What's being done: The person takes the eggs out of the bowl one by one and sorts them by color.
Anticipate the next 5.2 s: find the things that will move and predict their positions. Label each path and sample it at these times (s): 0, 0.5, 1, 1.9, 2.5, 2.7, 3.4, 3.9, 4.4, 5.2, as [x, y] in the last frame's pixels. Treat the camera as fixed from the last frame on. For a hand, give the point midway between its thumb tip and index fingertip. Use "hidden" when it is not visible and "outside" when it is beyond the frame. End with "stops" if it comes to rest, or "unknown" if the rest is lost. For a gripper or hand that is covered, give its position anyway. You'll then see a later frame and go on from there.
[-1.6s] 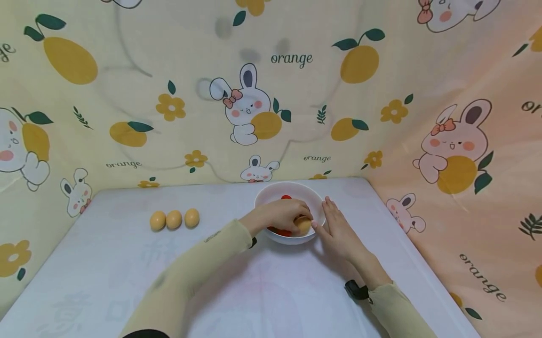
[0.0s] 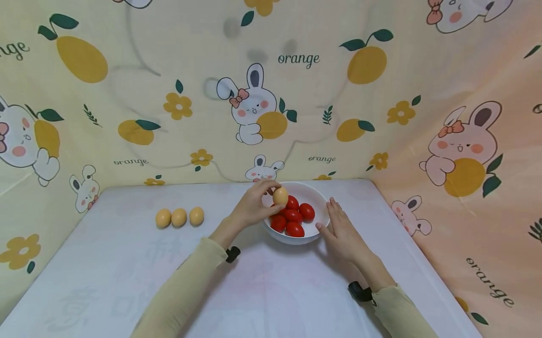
yellow egg: [280, 197] [257, 192] [234, 201] [213, 212] [212, 213] [213, 213] [222, 214] stops
left hand: [287, 197] [266, 193] [243, 201] [222, 212] [220, 212] [220, 212] [229, 201] [250, 197] [279, 200] [291, 220]

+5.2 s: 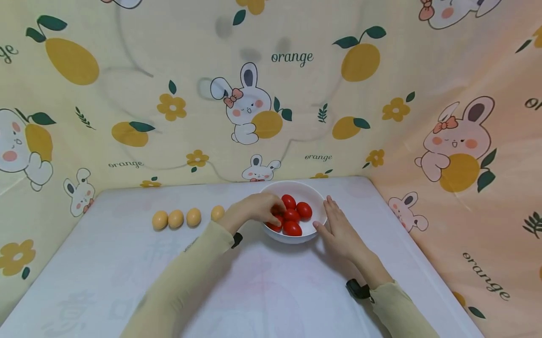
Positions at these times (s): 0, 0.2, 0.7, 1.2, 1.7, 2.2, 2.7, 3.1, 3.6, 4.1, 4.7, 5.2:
red egg: [275, 223] [277, 222] [278, 221] [280, 219] [282, 215] [278, 206] [260, 207] [243, 211] [222, 221] [196, 234] [165, 246] [149, 251]
left hand: [287, 219] [288, 222] [289, 222] [289, 221] [291, 217] [287, 207] [270, 207] [253, 212] [232, 221] [207, 235] [177, 246] [162, 251]

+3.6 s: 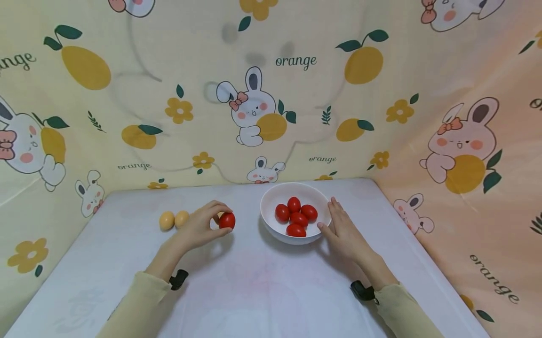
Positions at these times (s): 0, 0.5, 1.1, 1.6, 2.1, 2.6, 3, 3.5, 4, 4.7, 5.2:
red egg: [227, 222] [202, 234] [171, 245] [156, 251] [154, 251] stops
left hand: [237, 222] [212, 236] [184, 246] [168, 251] [167, 251] [169, 245] [185, 233] [226, 218] [261, 207] [286, 206] [293, 212]

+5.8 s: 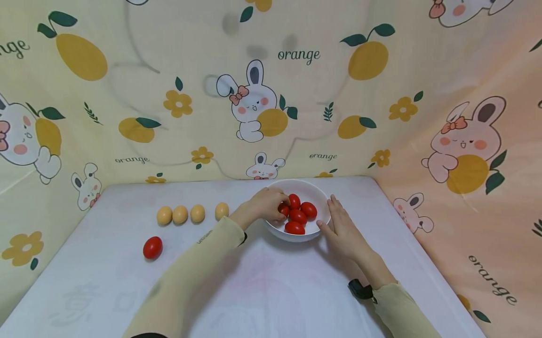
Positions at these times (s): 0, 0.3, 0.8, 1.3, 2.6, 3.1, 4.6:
red egg: [283, 209] [283, 210] [284, 209] [286, 207] [251, 214] [225, 225] [164, 248]
left hand: [292, 212] [292, 213] [293, 212] [294, 207] [261, 215] [235, 227] [174, 248]

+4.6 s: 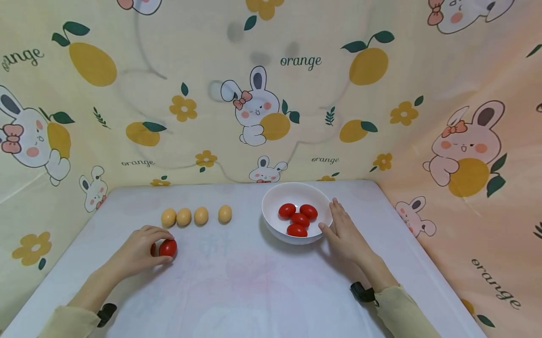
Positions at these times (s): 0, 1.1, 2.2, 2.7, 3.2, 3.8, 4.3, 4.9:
left hand: [178, 249] [177, 250] [223, 220] [252, 213] [278, 209] [292, 210] stops

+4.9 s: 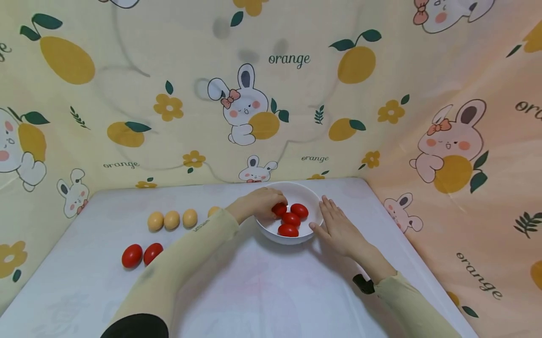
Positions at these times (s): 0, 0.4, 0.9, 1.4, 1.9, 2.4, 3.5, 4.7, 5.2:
red egg: [279, 209] [279, 208] [281, 201] [272, 196] [248, 200] [221, 212] [177, 244] [172, 249] [171, 249]
left hand: [286, 211] [287, 210] [289, 204] [280, 198] [257, 200] [230, 213] [188, 246] [183, 251] [188, 246]

